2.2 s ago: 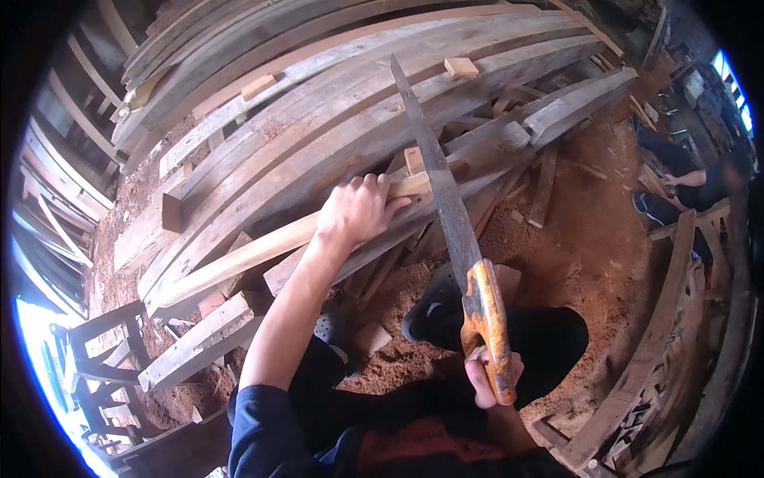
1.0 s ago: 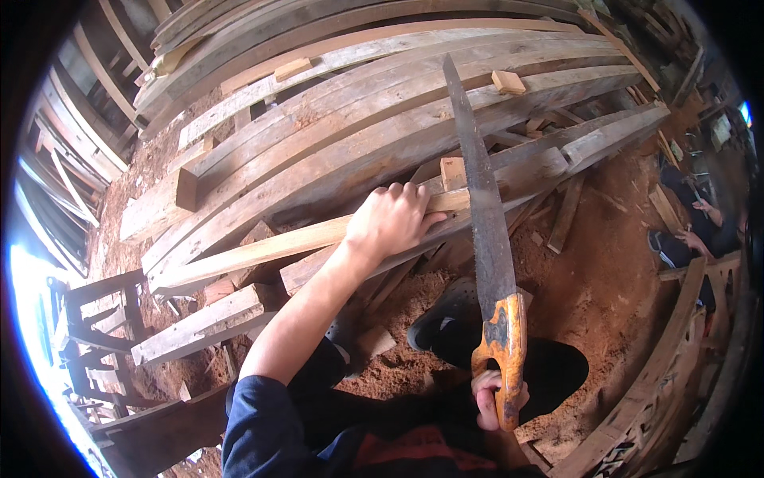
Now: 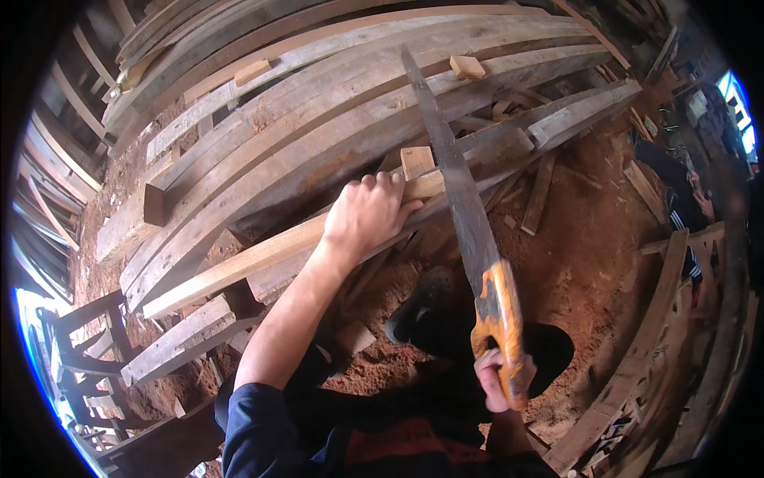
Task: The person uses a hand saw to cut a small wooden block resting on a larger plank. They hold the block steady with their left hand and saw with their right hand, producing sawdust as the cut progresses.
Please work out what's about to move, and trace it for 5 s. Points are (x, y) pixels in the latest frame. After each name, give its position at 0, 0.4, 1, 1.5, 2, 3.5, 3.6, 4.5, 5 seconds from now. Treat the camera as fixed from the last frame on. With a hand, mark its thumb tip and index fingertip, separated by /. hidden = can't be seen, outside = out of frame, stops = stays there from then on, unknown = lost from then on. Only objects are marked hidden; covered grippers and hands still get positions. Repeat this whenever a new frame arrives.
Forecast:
hand saw with orange handle: (474, 227) (472, 218) (468, 217) (454, 152) (466, 198) (465, 211) (462, 206) (457, 180) (457, 177)
long pale wooden plank: (298, 239) (298, 240) (300, 237) (300, 238) (300, 234) (301, 229) stops
left hand: (419, 202)/(388, 186) (419, 210)/(392, 191) (424, 209)/(401, 181) (423, 205)/(398, 187) (426, 199)/(404, 171) (420, 203)/(401, 179) stops
right hand: (480, 365)/(482, 360) (476, 353)/(479, 352) (477, 357)/(482, 354) (464, 276)/(468, 286) (470, 328)/(471, 334) (472, 362)/(477, 360) (468, 354)/(473, 351) (462, 321)/(468, 327) (462, 319)/(468, 326)

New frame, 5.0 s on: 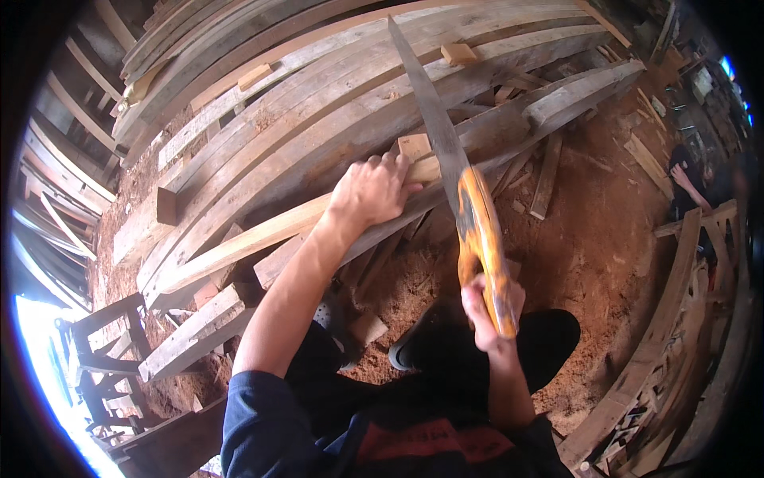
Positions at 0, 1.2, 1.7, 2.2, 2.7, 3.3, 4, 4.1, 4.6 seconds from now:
hand saw with orange handle: (451, 159) (471, 221) (459, 198) (464, 183) (458, 160) stops
left hand: (415, 184)/(395, 164) (418, 187)/(400, 164) (416, 193)/(396, 169) (425, 199)/(403, 173) (419, 187)/(399, 164) stops
right hand: (462, 300)/(469, 309) (471, 355)/(479, 359) (462, 331)/(472, 338) (463, 322)/(467, 321) (467, 298)/(475, 306) (474, 295)/(480, 301) (477, 291)/(480, 292) (477, 290)/(479, 293) (473, 289)/(480, 299)

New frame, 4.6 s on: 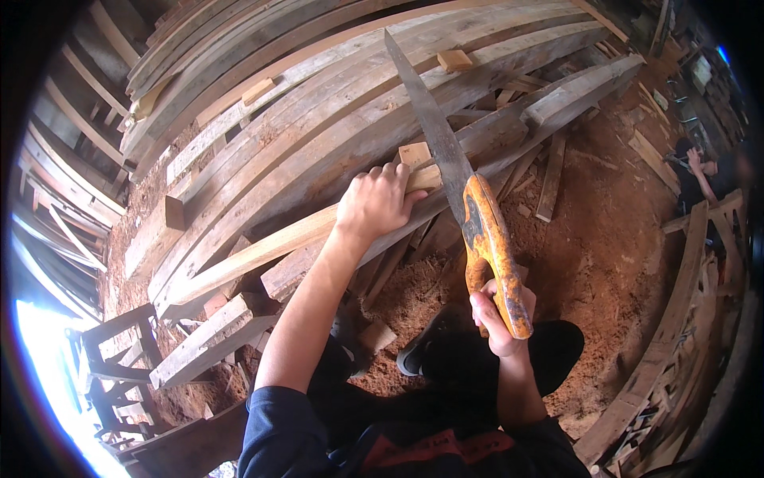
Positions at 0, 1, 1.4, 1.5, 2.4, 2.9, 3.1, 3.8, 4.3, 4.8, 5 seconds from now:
hand saw with orange handle: (454, 167) (467, 204) (463, 190) (462, 193) (464, 206) (465, 212) (454, 172) (464, 196) (491, 208) (500, 193) (478, 189)
right hand: (473, 294)/(481, 303) (488, 341)/(498, 343) (485, 323)/(496, 329) (478, 325)/(489, 332) (471, 340)/(484, 347) (471, 354)/(483, 355) (462, 307)/(474, 314) (479, 328)/(489, 333) (486, 358)/(496, 357) (501, 340)/(508, 342) (491, 333)/(498, 332)

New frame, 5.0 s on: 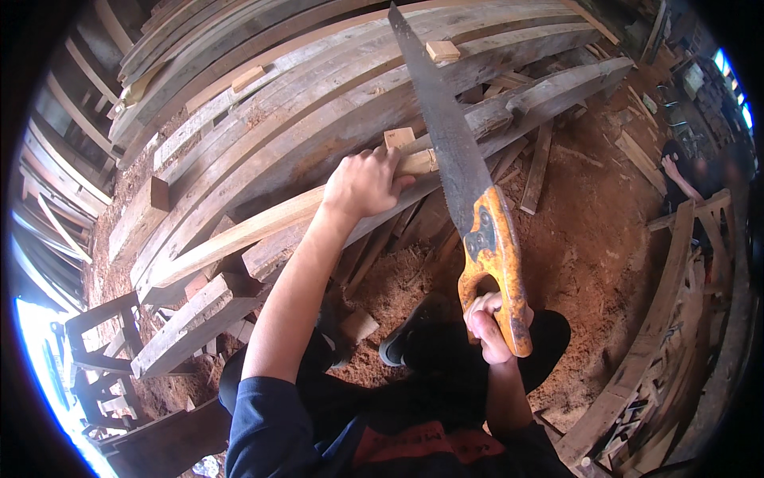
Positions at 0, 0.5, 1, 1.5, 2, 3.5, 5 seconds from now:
hand saw with orange handle: (462, 167) (455, 161) (443, 146) (451, 161) (454, 167) (446, 154) (447, 157)
right hand: (476, 313)/(483, 312) (464, 301)/(471, 303) (461, 275)/(473, 284) (465, 287)/(478, 297) (455, 287)/(469, 291) (470, 284)/(481, 291) (457, 295)/(470, 297)

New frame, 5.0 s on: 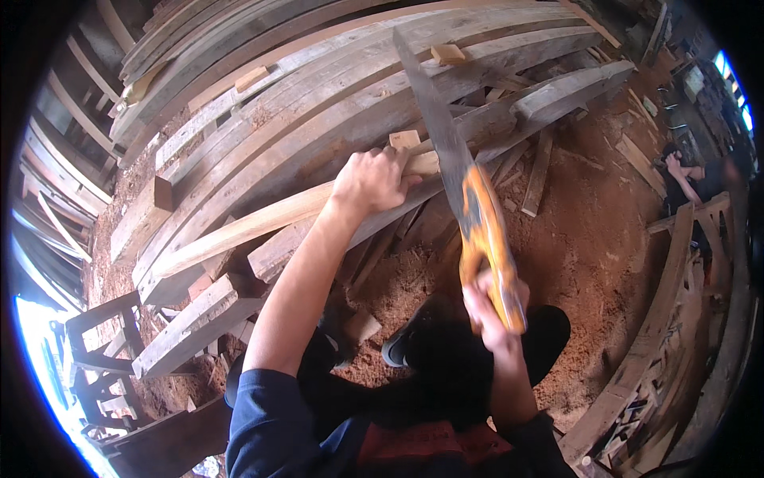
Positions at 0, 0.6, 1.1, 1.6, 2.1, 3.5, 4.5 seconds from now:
hand saw with orange handle: (456, 161) (465, 162) (457, 161) (456, 160) (467, 183) stops
right hand: (464, 297)/(477, 299) (465, 286)/(475, 292) (473, 297)/(486, 305) (473, 296)/(486, 301) (472, 314)/(485, 316) stops

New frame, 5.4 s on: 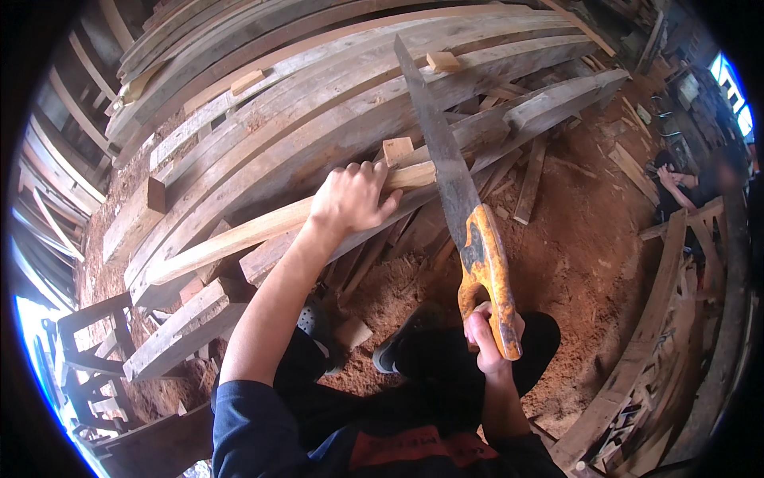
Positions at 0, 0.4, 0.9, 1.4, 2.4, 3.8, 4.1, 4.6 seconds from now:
hand saw with orange handle: (457, 190) (454, 173) (448, 166) (449, 170) (457, 162) (455, 169) (459, 185) (455, 155)
long pale wooden plank: (296, 215) (294, 210) (290, 213) (298, 209) (299, 207) (301, 196) stops
left hand: (397, 192)/(376, 170) (398, 189)/(374, 168) (392, 178)/(367, 163) (395, 191)/(375, 167) (401, 196)/(383, 168) (419, 173)/(396, 156) stops
right hand: (471, 317)/(474, 320) (466, 301)/(472, 305) (470, 297)/(480, 307) (454, 298)/(464, 304) (458, 290)/(472, 301) (456, 284)/(469, 290) (457, 308)/(470, 315) (459, 269)/(471, 279)

